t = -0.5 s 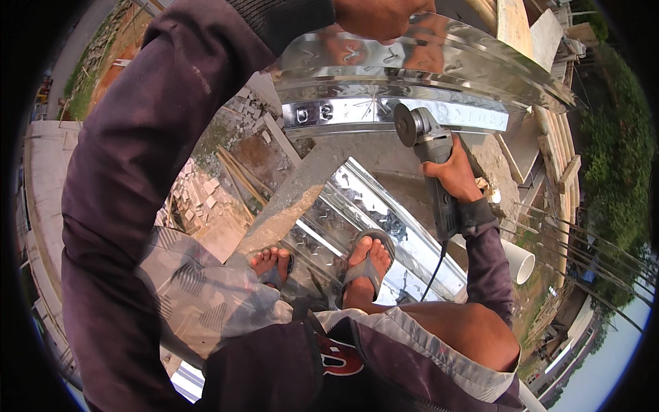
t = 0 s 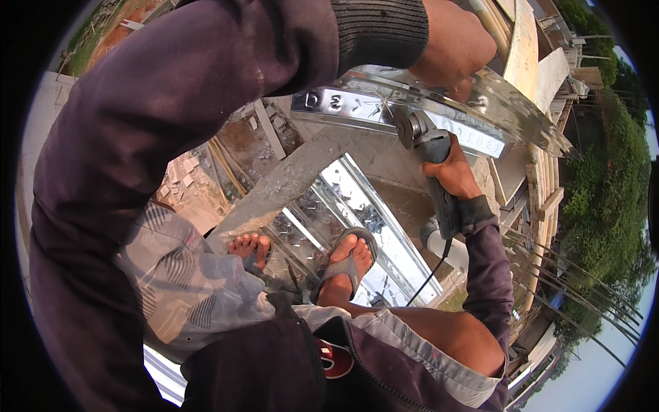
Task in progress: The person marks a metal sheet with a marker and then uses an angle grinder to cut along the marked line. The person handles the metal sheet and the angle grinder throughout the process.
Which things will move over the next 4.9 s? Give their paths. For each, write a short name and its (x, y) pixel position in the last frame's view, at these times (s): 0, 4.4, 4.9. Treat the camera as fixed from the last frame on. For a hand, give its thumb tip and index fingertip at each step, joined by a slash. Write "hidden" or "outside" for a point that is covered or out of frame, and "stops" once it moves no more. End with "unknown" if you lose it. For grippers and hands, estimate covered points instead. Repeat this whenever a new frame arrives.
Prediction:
shiny corrugated metal sheet: (432, 103) hidden (454, 120)
grey angle grinder: (438, 165) (448, 167) (449, 176)
right hand: (425, 166)/(447, 134) (431, 161)/(448, 123) (438, 182)/(455, 151)

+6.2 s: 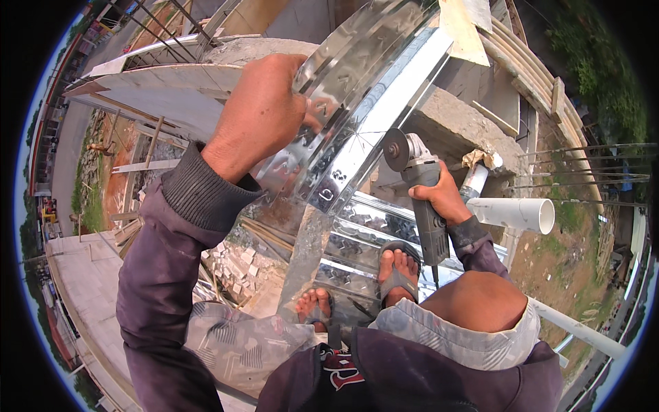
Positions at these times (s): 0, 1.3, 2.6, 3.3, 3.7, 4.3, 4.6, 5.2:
shiny corrugated metal sheet: (360, 103) (410, 74) (419, 76) (370, 89) (376, 92) (370, 92) (368, 91) (374, 76)
grey angle grinder: (424, 193) (407, 198) (405, 195) (417, 187) (402, 189) (396, 190) (402, 187) (492, 214)
left hand: (306, 103)/(314, 79) (361, 122)/(368, 112) (378, 122)/(375, 114) (310, 85)/(329, 65) (312, 86)/(335, 62) (316, 88)/(340, 68) (316, 85)/(339, 67) (255, 105)/(283, 86)
right hand: (411, 190)/(423, 162) (391, 188)/(402, 162) (391, 186)/(403, 161) (405, 181)/(417, 154) (388, 185)/(400, 155) (383, 188)/(396, 156) (390, 187)/(401, 159) (498, 208)/(494, 195)

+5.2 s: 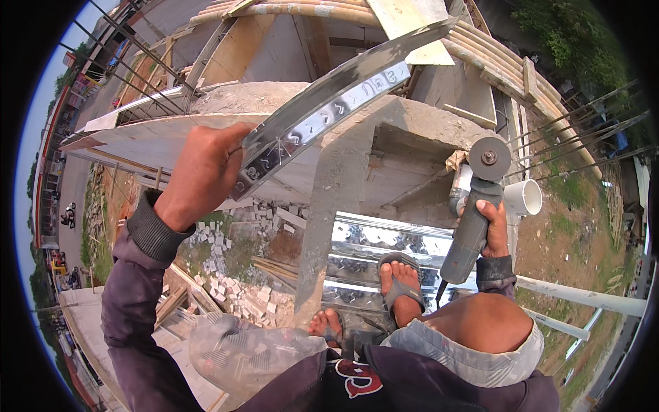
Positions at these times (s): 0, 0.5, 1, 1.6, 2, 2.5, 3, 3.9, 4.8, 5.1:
shiny corrugated metal sheet: (329, 108) (355, 181) (357, 180) (356, 178) (346, 131) (348, 121) (338, 124) (338, 103) stops
grey angle grinder: (478, 208) (521, 236) (500, 225) (504, 236) (494, 225) (469, 196) (445, 160) (413, 179) (378, 187) (375, 186)
left hand: (236, 152)/(256, 133) (358, 255)/(363, 233) (254, 159)/(239, 153) (286, 144)/(284, 143) (272, 104)/(262, 97) (275, 118)/(259, 111) (273, 110)/(254, 109) (265, 106)/(246, 103) (273, 102)/(254, 97) (272, 100)/(254, 97)
right hand: (481, 201)/(477, 190) (530, 226)/(521, 212) (502, 220)/(497, 208) (506, 230)/(501, 221) (499, 219)/(494, 205) (473, 195)/(462, 176) (458, 148)/(427, 140) (408, 176)/(417, 152) (368, 189)/(379, 159) (362, 187)/(376, 146)

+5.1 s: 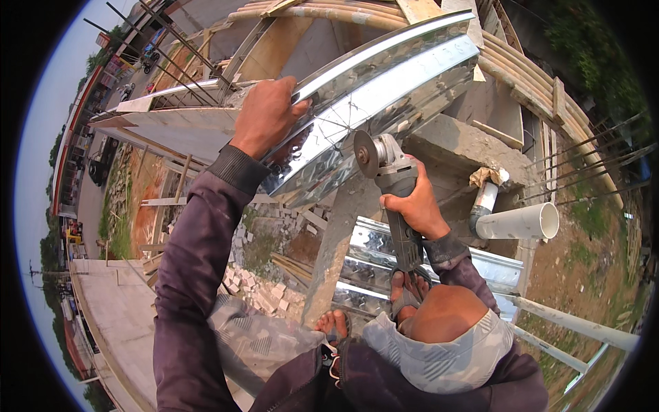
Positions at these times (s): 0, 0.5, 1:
grey angle grinder: (396, 196) (382, 215) (385, 212)
right hand: (384, 195)/(402, 157) (375, 215)/(382, 191) (377, 212)/(383, 188)

